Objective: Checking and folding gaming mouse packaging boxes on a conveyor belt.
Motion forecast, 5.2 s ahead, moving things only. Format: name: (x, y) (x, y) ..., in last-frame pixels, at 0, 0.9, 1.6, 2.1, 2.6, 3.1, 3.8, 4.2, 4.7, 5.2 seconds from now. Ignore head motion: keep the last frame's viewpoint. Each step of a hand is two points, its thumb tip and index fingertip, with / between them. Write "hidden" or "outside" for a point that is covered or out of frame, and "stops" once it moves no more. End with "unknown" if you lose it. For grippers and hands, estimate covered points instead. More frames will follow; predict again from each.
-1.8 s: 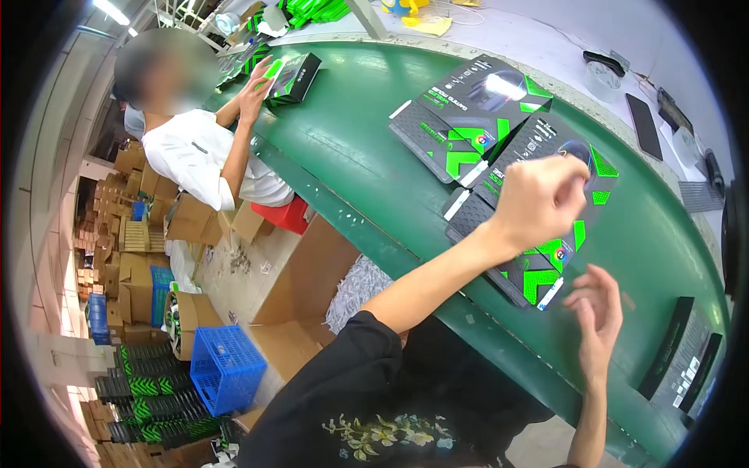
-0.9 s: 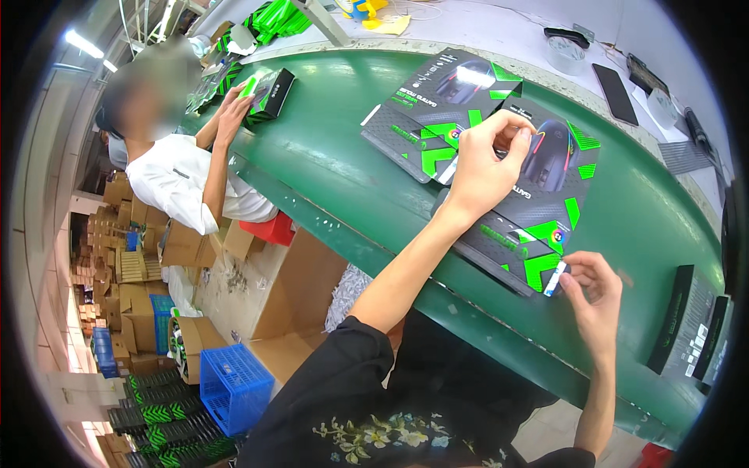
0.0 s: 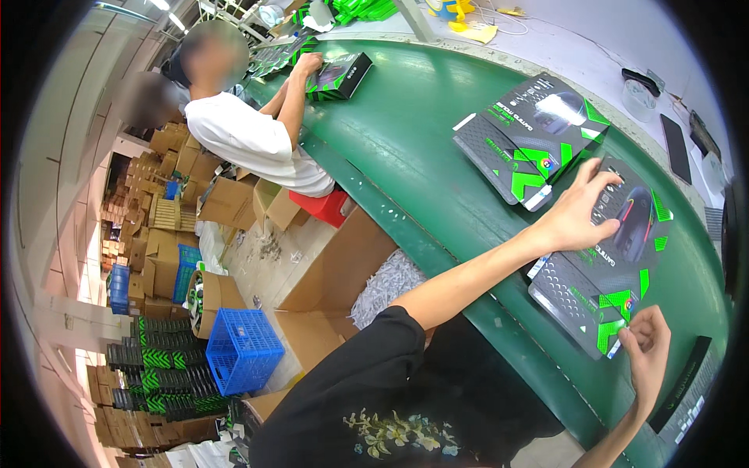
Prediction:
black and green gaming mouse box: (603, 255) (605, 255) (611, 254) (606, 260) (612, 271) (620, 268) (616, 303) (605, 301) (609, 296) (622, 307)
left hand: (615, 229)/(617, 181) (592, 237)/(598, 182) (540, 253)/(543, 243) (500, 251)/(492, 251) (384, 226)/(394, 206) (535, 288)/(578, 274) (564, 233)/(600, 208) (571, 241)/(589, 258) (570, 296)/(587, 262) (588, 315)/(602, 278)
right hand: (622, 333)/(633, 327) (626, 337)/(634, 333) (413, 346)/(408, 322) (641, 356)/(644, 346) (630, 354)/(645, 328) (622, 370)/(632, 336) (681, 357)/(700, 324) (687, 345)/(681, 332) (654, 353)/(678, 316) (657, 368)/(677, 335)

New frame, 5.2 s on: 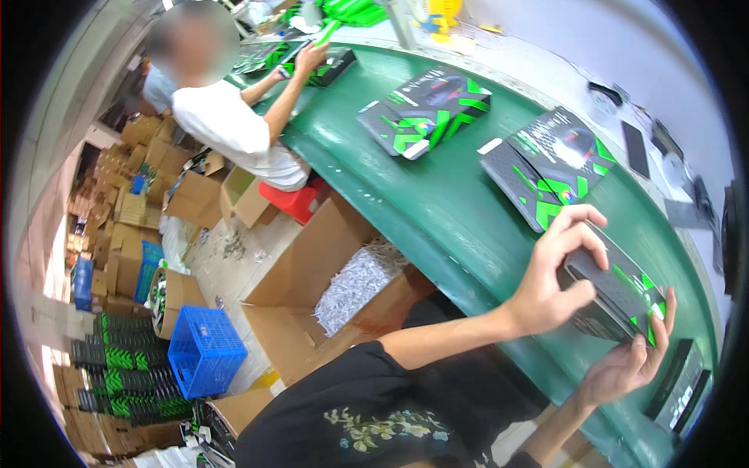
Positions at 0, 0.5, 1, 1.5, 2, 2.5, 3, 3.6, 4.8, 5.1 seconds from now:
black and green gaming mouse box: (614, 287) (609, 281) (645, 328) (648, 313) stops
black and green gaming mouse box: (548, 164) (548, 164) (565, 169) (540, 186) (536, 204) (530, 207) (539, 217) (543, 212) (543, 229) (537, 226)
small white adhesive backing strip: hidden hidden hidden (476, 198) (470, 225) (463, 225) (357, 254) hidden hidden hidden
left hand: (590, 294)/(598, 266) (566, 279)/(593, 268) (535, 148)/(540, 124) (486, 187)/(487, 181) (477, 218)/(475, 210) (462, 213)/(459, 208) (320, 199)/(321, 194) (469, 228)/(496, 225) (459, 229)/(472, 204) (487, 220)/(491, 188)
right hand: (643, 335)/(656, 308) (662, 337)/(680, 296) (707, 287)/(704, 280) (584, 250)/(583, 240) (580, 263)/(583, 261) (581, 278)/(587, 269) (391, 297)/(388, 273) (578, 289)/(576, 255) (597, 286)/(602, 246) (581, 269)/(602, 232)

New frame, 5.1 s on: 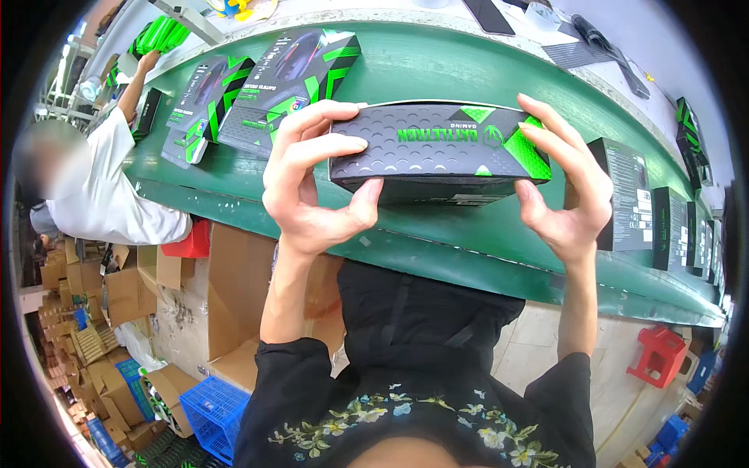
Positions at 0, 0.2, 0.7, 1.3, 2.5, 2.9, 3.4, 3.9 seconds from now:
black and green gaming mouse box: (439, 152) (444, 149) (445, 156) (510, 168) (545, 151) stops
black and green gaming mouse box: (290, 88) (290, 88) (290, 88) (290, 88) (361, 143) (366, 144) stops
small white adhesive backing strip: hidden hidden hidden hidden (311, 207) (299, 220) (239, 267) hidden
left hand: (373, 176)/(354, 139) (381, 171)/(358, 123) (352, 208)/(372, 166) (414, 121)/(399, 80) (311, 191)/(307, 188) (288, 204)/(279, 209) (233, 227)/(229, 216) (323, 214)/(302, 176)
right hand: (520, 178)/(529, 125) (519, 173)/(528, 120) (559, 193)/(535, 136) (579, 109)/(575, 79) (445, 174)/(449, 167) (447, 172)/(453, 166) (448, 174)/(452, 169) (287, 259)/(270, 239)

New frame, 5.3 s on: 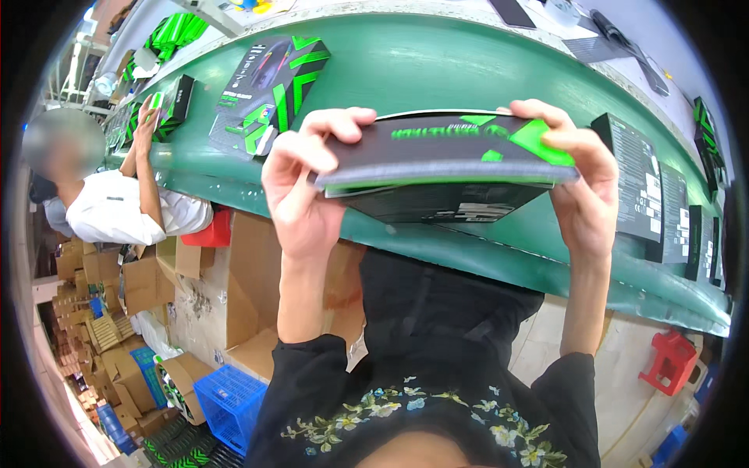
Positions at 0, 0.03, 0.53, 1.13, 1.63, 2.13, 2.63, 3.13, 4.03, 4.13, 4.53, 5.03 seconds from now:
black and green gaming mouse box: (445, 161) (443, 164) (449, 170) (443, 165) (449, 164) (455, 168) (458, 191) (458, 176) (459, 209) (462, 200) (458, 137) (567, 162)
black and green gaming mouse box: (269, 94) (269, 94) (269, 94) (269, 94) (269, 94) (269, 94) (269, 94) (269, 94) (269, 94) (269, 94) (269, 94) (301, 108)
left hand: (326, 166)/(314, 157) (329, 178)/(317, 181) (371, 231)/(340, 149) (413, 202)/(373, 186) (453, 219)/(386, 180) (412, 247)/(399, 209) (398, 235)/(364, 134) (401, 197)/(395, 146) (367, 248)/(383, 205) (361, 245)/(377, 187) (448, 133)/(387, 69) (277, 129)/(249, 116)
right hand: (560, 153)/(539, 115) (561, 159)/(540, 128) (609, 220)/(542, 155) (546, 226)/(526, 138) (540, 207)/(521, 134) (518, 208)/(527, 141) (526, 250)/(531, 173) (527, 209)/(530, 156) (564, 258)/(542, 190) (573, 232)/(573, 139) (498, 127)/(542, 74) (504, 107)/(498, 85)

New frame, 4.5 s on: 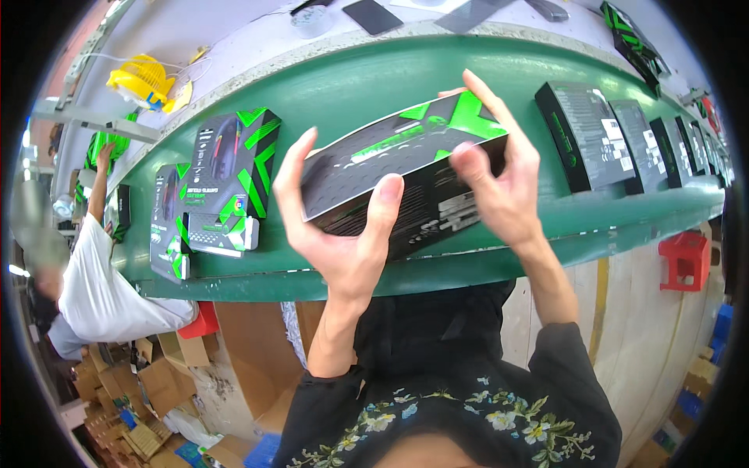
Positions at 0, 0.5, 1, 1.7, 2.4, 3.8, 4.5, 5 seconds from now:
black and green gaming mouse box: (404, 175) (533, 145) stops
black and green gaming mouse box: (232, 175) (254, 175) (289, 181) (295, 182) (294, 186) (282, 159) (266, 224) (273, 210)
left hand: (392, 177)/(309, 131) (231, 207)/(201, 201) (259, 246)/(255, 241) (265, 239)/(261, 237) (224, 348)/(223, 348) (147, 204)/(161, 156) (192, 304)/(217, 266) (246, 268)/(214, 237)
right hand: (441, 150)/(470, 73) (442, 120)/(429, 97) (368, 183)/(364, 176) (388, 193)/(390, 191) (320, 360)/(303, 344) (341, 66)/(339, 40) (337, 163)/(320, 179) (335, 228)/(306, 155)

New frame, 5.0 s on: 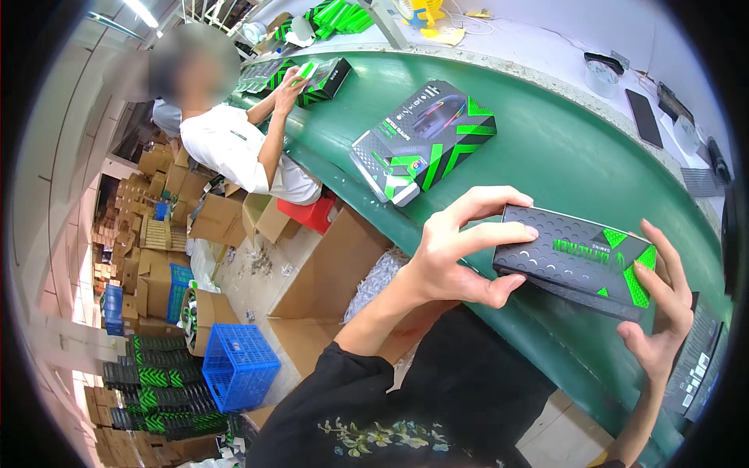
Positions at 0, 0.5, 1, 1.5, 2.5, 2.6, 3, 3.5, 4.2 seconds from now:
black and green gaming mouse box: (573, 260) (582, 250) (576, 255) (582, 260) (609, 267) (610, 269) (609, 223) (669, 289) (663, 276)
black and green gaming mouse box: (424, 140) (424, 140) (424, 140) (424, 140) (424, 140) (424, 140) (424, 140) (462, 153) (517, 201)
left hand: (514, 277)/(532, 238) (526, 269)/(541, 205) (501, 275)/(523, 224) (509, 274)/(532, 270) (559, 334)/(586, 294) (581, 310)/(585, 297) (585, 224)/(583, 211) (425, 149)/(414, 129) (446, 223)/(445, 210)
right hand: (618, 330)/(638, 264) (632, 299)/(641, 251) (650, 307)/(639, 242) (645, 305)/(636, 236) (638, 307)/(664, 243) (632, 309)/(666, 238) (676, 238)/(671, 202) (707, 242)/(711, 225) (566, 262)/(569, 247)

